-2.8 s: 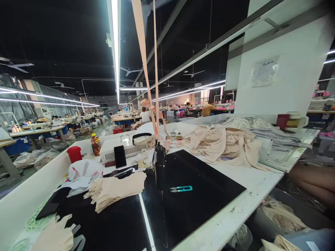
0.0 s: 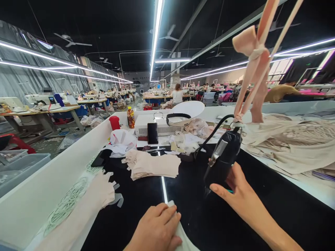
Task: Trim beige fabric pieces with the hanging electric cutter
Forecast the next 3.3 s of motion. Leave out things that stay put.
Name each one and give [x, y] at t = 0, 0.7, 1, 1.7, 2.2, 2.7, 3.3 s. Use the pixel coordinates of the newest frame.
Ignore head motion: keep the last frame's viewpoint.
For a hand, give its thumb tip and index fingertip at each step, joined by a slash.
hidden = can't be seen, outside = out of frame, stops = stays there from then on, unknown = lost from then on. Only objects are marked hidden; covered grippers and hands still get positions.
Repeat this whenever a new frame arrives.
black hanging electric cutter: [223, 159] [187, 153] stops
beige fabric piece: [181, 235] [177, 226] [176, 225] [176, 227] stops
left hand: [185, 238]/[180, 215] [179, 236]/[176, 214] [177, 235]/[177, 215] [181, 237]/[176, 215] [176, 234]/[176, 216] stops
right hand: [208, 178]/[216, 159] [175, 162]/[182, 155] [171, 165]/[179, 159] stops

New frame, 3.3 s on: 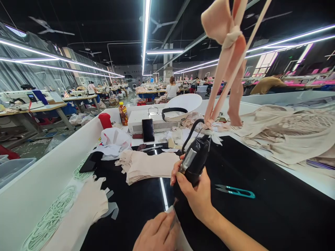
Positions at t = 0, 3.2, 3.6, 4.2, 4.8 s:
black hanging electric cutter: [194, 161] [189, 167] [230, 176] [237, 185] [238, 184]
beige fabric piece: [178, 237] hidden [181, 236] [154, 237] [154, 230]
right hand: [173, 170]/[181, 163] [181, 161]/[186, 158] [214, 195]/[222, 183] [217, 195]/[221, 181] [215, 196]/[220, 181]

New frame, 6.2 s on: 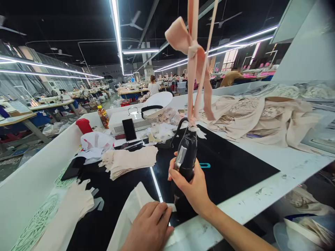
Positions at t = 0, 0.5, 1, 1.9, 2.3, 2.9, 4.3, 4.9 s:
black hanging electric cutter: [186, 158] [187, 155] [186, 156] [186, 156] [184, 156] [187, 160] [194, 164] [192, 164]
left hand: [173, 226]/[171, 209] [172, 226]/[172, 209] [172, 227]/[171, 209] [172, 227]/[171, 208] [171, 227]/[171, 208] [170, 226]/[170, 210] [157, 209]/[165, 207] [169, 220]/[167, 209]
right hand: [167, 168]/[174, 159] [168, 165]/[174, 158] [168, 165]/[174, 159] [169, 166]/[175, 160] [169, 165]/[174, 161] [170, 169]/[176, 163] [175, 172]/[181, 161] [175, 171]/[180, 161]

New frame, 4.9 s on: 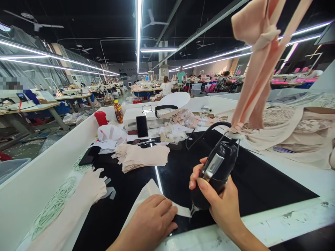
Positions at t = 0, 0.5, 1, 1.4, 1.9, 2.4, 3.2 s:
black hanging electric cutter: [216, 169] [214, 162] [199, 163] [209, 161] [201, 162] [210, 163] [206, 163]
left hand: [180, 222]/[178, 211] [174, 227]/[178, 213] [176, 225]/[178, 211] [175, 225]/[178, 213] [176, 222]/[178, 211] [177, 221]/[178, 212] [177, 219]/[178, 211]
right hand: [195, 174]/[201, 164] [192, 164]/[199, 156] [180, 166]/[188, 157] [185, 164]/[193, 156] [180, 166]/[188, 157] [190, 165]/[198, 157] [186, 167]/[193, 160]

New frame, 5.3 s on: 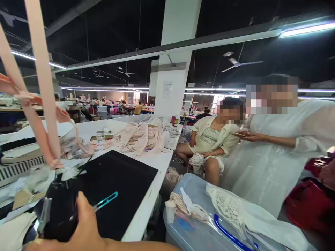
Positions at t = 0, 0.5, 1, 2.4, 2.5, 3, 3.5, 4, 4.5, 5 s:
black hanging electric cutter: [60, 209] [60, 205] [59, 200] [11, 249] outside [43, 220] [33, 223] [28, 238] [26, 248] outside

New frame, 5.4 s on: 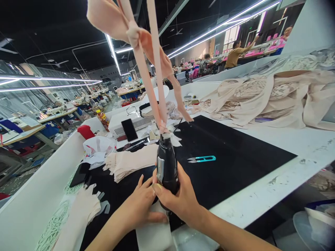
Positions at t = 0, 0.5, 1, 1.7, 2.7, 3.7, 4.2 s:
black hanging electric cutter: [167, 168] [174, 160] [171, 163] [173, 159] [154, 152] [146, 155] [150, 158]
beige fabric piece: [154, 234] [159, 223] [160, 222] [155, 218] [155, 212] [157, 212] [158, 213]
left hand: [164, 219]/[171, 186] [156, 229]/[162, 229] [155, 237]/[160, 226] [141, 211]/[153, 204] [145, 205]/[151, 201] [143, 205]/[151, 200] [144, 207]/[151, 203]
right hand: [154, 183]/[158, 173] [156, 172]/[162, 166] [153, 176]/[161, 167] [156, 168]/[163, 156] [139, 161]/[147, 152] [132, 164]/[139, 157] [133, 166]/[143, 158]

